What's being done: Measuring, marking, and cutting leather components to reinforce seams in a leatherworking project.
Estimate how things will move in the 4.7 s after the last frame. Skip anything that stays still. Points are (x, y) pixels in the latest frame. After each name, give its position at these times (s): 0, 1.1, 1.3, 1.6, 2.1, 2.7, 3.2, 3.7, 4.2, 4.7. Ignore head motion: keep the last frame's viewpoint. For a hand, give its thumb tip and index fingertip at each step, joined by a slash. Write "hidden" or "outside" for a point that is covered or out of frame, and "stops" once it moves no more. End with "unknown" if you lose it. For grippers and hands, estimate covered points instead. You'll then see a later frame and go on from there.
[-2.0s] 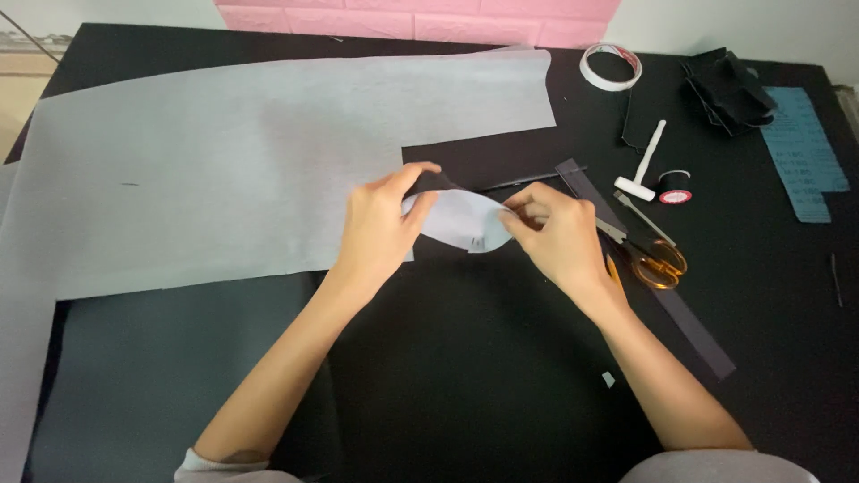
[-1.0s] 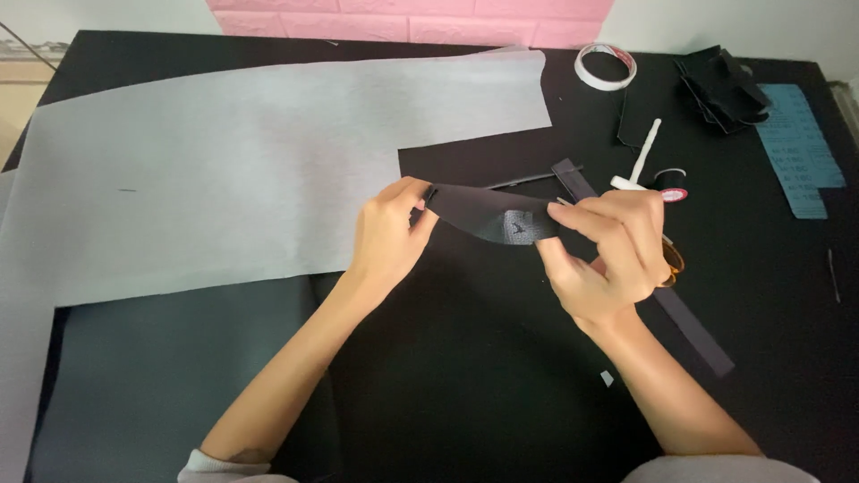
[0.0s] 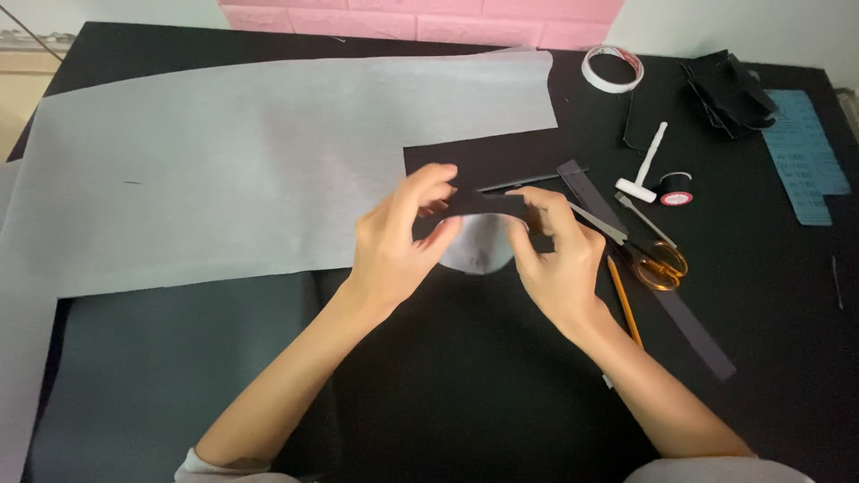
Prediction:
small oval leather tray: (479, 233) (485, 266) (484, 274) (481, 271) (509, 241) (515, 272) (508, 272) (493, 253) (492, 249) (484, 220)
left hand: (458, 204)/(453, 175) (457, 280)/(421, 290) (447, 240)/(434, 240) (437, 268)/(423, 277) (455, 212)/(458, 206) (440, 204)/(451, 195) (384, 198)/(405, 181) (398, 241)/(386, 262) (411, 251)/(420, 276) (429, 185)/(426, 187)
right hand: (517, 211)/(514, 196) (520, 232)/(526, 247) (520, 229)/(537, 240) (514, 252)/(523, 246) (580, 243)/(552, 259) (609, 305)/(577, 324) (681, 322)/(607, 330) (587, 228)/(595, 236) (564, 213)/(561, 219) (533, 201)/(539, 227)

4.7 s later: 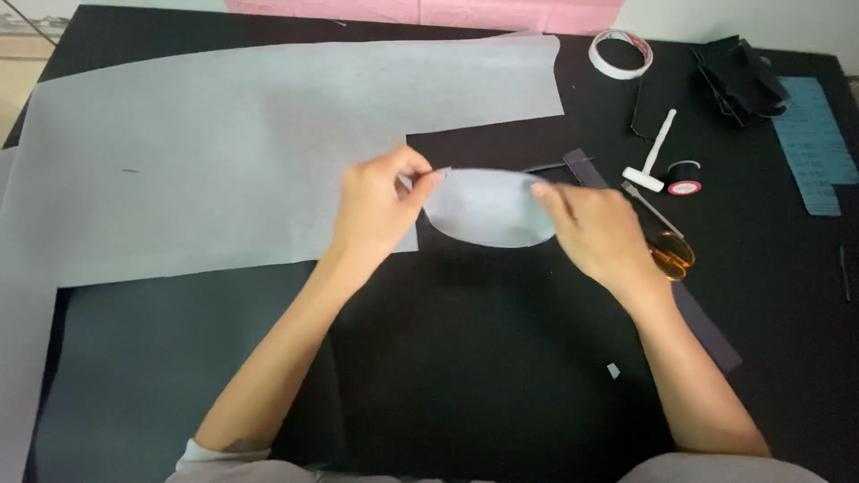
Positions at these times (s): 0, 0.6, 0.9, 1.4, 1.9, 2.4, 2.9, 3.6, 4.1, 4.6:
small oval leather tray: (489, 208) (485, 234) (491, 243) (486, 252) stops
metal stitching chisel: (652, 209) (652, 209) (652, 209) (652, 209) (651, 192) (478, 257) (453, 253) stops
black thread spool: (685, 178) (685, 178) (685, 178) (685, 178) (685, 178) (685, 178) (684, 180) (510, 245) (503, 243) (503, 243)
left hand: (433, 173)/(429, 175) (446, 247)/(451, 236) (438, 259)/(429, 256) (423, 273)/(426, 264) (410, 261)/(413, 260) stops
right hand: (538, 189)/(544, 216) (543, 237)/(516, 233) (566, 260)/(541, 260) (677, 206)/(675, 199) (667, 201)/(669, 197) (491, 263)/(495, 264) (670, 176)/(693, 183) (506, 261)/(500, 232) (645, 181)/(649, 156) (642, 190)/(653, 183)

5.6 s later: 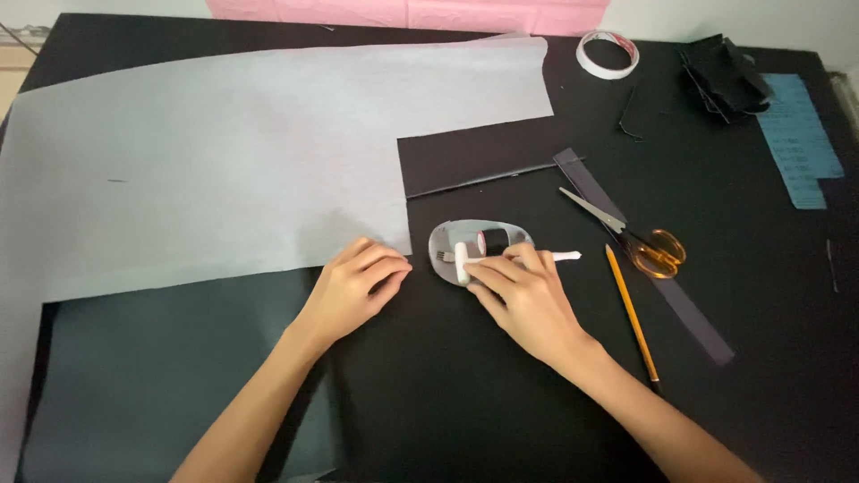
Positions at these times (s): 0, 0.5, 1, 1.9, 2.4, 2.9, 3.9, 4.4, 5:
black thread spool: (493, 241) (493, 241) (493, 241) (481, 235) (490, 238) (510, 239) (782, 169) stops
left hand: (400, 269)/(407, 274) (403, 270)/(410, 271) (427, 262)/(433, 260) (425, 259)/(422, 264) (420, 261)/(421, 264) (422, 263)/(424, 264) (421, 263)/(424, 262) (421, 263)/(421, 262) (420, 259)/(429, 246)
right hand: (476, 288)/(469, 273) (533, 229)/(525, 216) (526, 244)/(530, 244) (498, 281)/(484, 231) (498, 249)/(488, 227) (505, 260)/(482, 211) (513, 298)/(514, 260) (497, 284)/(501, 264) (503, 263)/(501, 250)

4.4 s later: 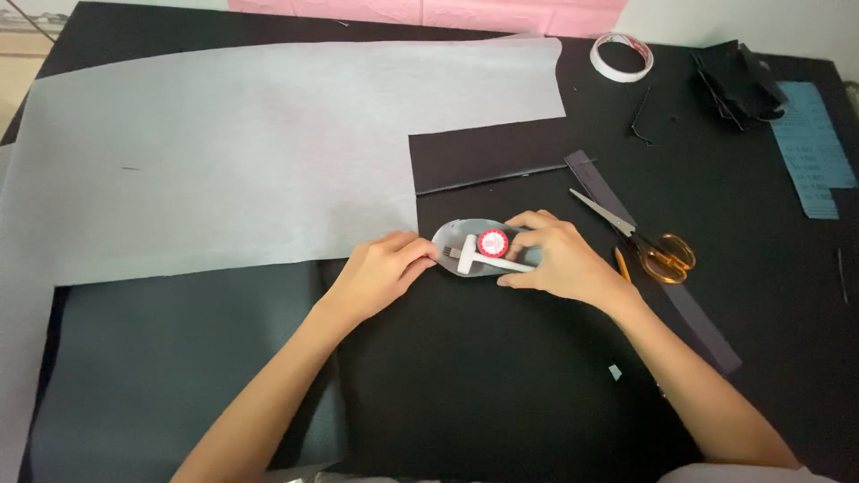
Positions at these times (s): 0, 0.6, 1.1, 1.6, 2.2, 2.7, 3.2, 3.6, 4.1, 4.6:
small oval leather tray: (485, 250) (493, 242) (694, 165) (759, 169) (783, 182) stops
yellow pencil: (623, 267) (623, 267) (623, 267) (623, 267) (623, 267) (647, 291) (717, 270) (782, 268) (764, 266) (672, 278)
orange-handled scissors: (643, 241) (643, 241) (643, 241) (643, 241) (643, 241) (643, 241) (647, 243) (744, 268) (786, 277) (786, 277)
left hand: (430, 261)/(430, 260) (429, 257)/(438, 245) (426, 255)/(435, 248) (424, 255)/(430, 249) (416, 248)/(423, 244) (354, 276)/(366, 278) (338, 309)/(347, 307) (346, 305)/(352, 306) (339, 273)/(348, 264) (336, 234)/(344, 228)
right hand: (505, 285)/(510, 265) (512, 264)/(511, 251) (696, 206)/(714, 193) (750, 202)/(779, 191) (805, 213)/outside (644, 308)/(650, 306) (638, 273)/(666, 239) (732, 284)/(764, 268) (714, 269)/(731, 264) (651, 285)/(659, 283)

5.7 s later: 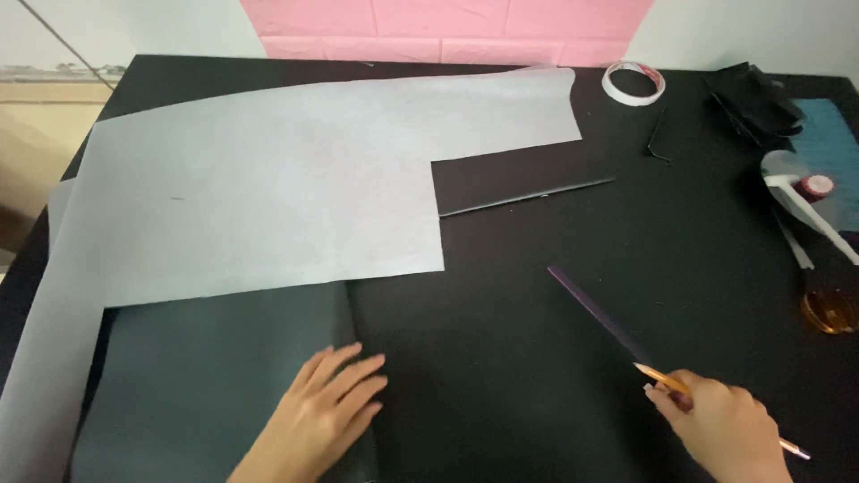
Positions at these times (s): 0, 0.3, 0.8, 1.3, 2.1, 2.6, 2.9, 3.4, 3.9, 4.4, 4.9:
yellow pencil: (718, 409) (749, 393) (798, 221) (824, 166) (679, 280) (633, 295) (609, 297) (568, 208) (584, 212) (640, 222) (557, 246)
translucent purple ruler: (647, 365) (687, 352) (778, 194) (829, 133) (664, 236) (617, 252) (596, 257) (535, 200) (551, 208) (606, 213) (558, 215)
large grey-backed leather sheet: (277, 193) (277, 193) (277, 193) (277, 193) (271, 192) (275, 186) (274, 192) (272, 192) (291, 201) (327, 223) (329, 219)
left hand: (377, 408)/(385, 385) (385, 428)/(389, 405) (346, 436)/(348, 443) (353, 413)/(353, 388) (382, 252)/(388, 241) (376, 218)/(393, 200) (406, 275)/(409, 227) (313, 379)/(340, 309) (351, 397)/(380, 335) (458, 463)/(491, 387) (428, 297)/(440, 256)
right hand: (655, 393)/(681, 418) (689, 381)/(698, 383) (733, 206)/(757, 207) (794, 132)/(781, 122) (647, 262)/(618, 256) (602, 274)/(572, 275) (579, 275)/(550, 277) (529, 214)/(520, 177) (549, 219)/(546, 206) (592, 225)/(593, 204) (539, 189)/(524, 231)

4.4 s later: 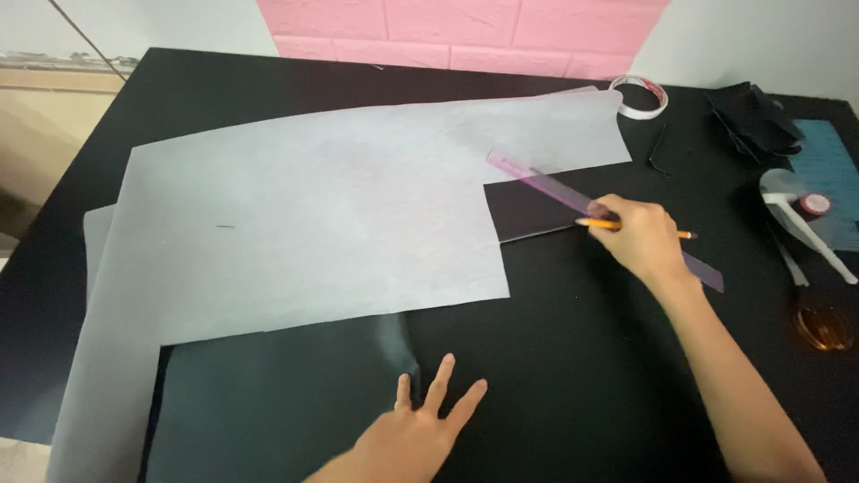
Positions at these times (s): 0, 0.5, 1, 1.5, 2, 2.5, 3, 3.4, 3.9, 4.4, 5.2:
yellow pencil: (636, 228) (561, 250) (500, 266) (495, 265) (471, 214) (526, 242) (566, 252) (572, 262) (571, 273) (571, 273) (647, 204)
translucent purple ruler: (604, 219) (559, 220) (492, 245) (444, 256) (437, 242) (453, 234) (504, 246) (491, 246) (493, 249) (494, 252) (486, 246)
large grey-backed leather sheet: (329, 220) (330, 217) (334, 219) (306, 211) stops
left hand: (451, 461)/(485, 387) (426, 296)/(439, 256) (436, 287)/(438, 266) (400, 270)/(431, 257) (363, 199)/(352, 181) (372, 238)/(359, 194) (358, 282)/(359, 243) (369, 292)/(382, 252) (378, 296)/(384, 271) (377, 299)/(386, 275) (367, 287)/(382, 269)
right hand: (590, 231)/(591, 210) (539, 193)/(523, 234) (483, 220)/(463, 244) (443, 242)/(458, 268) (438, 234)/(443, 247) (479, 261)/(466, 226) (521, 268)/(500, 231) (525, 269)/(512, 256) (520, 277)/(513, 260) (515, 274)/(513, 255) (664, 226)/(646, 199)

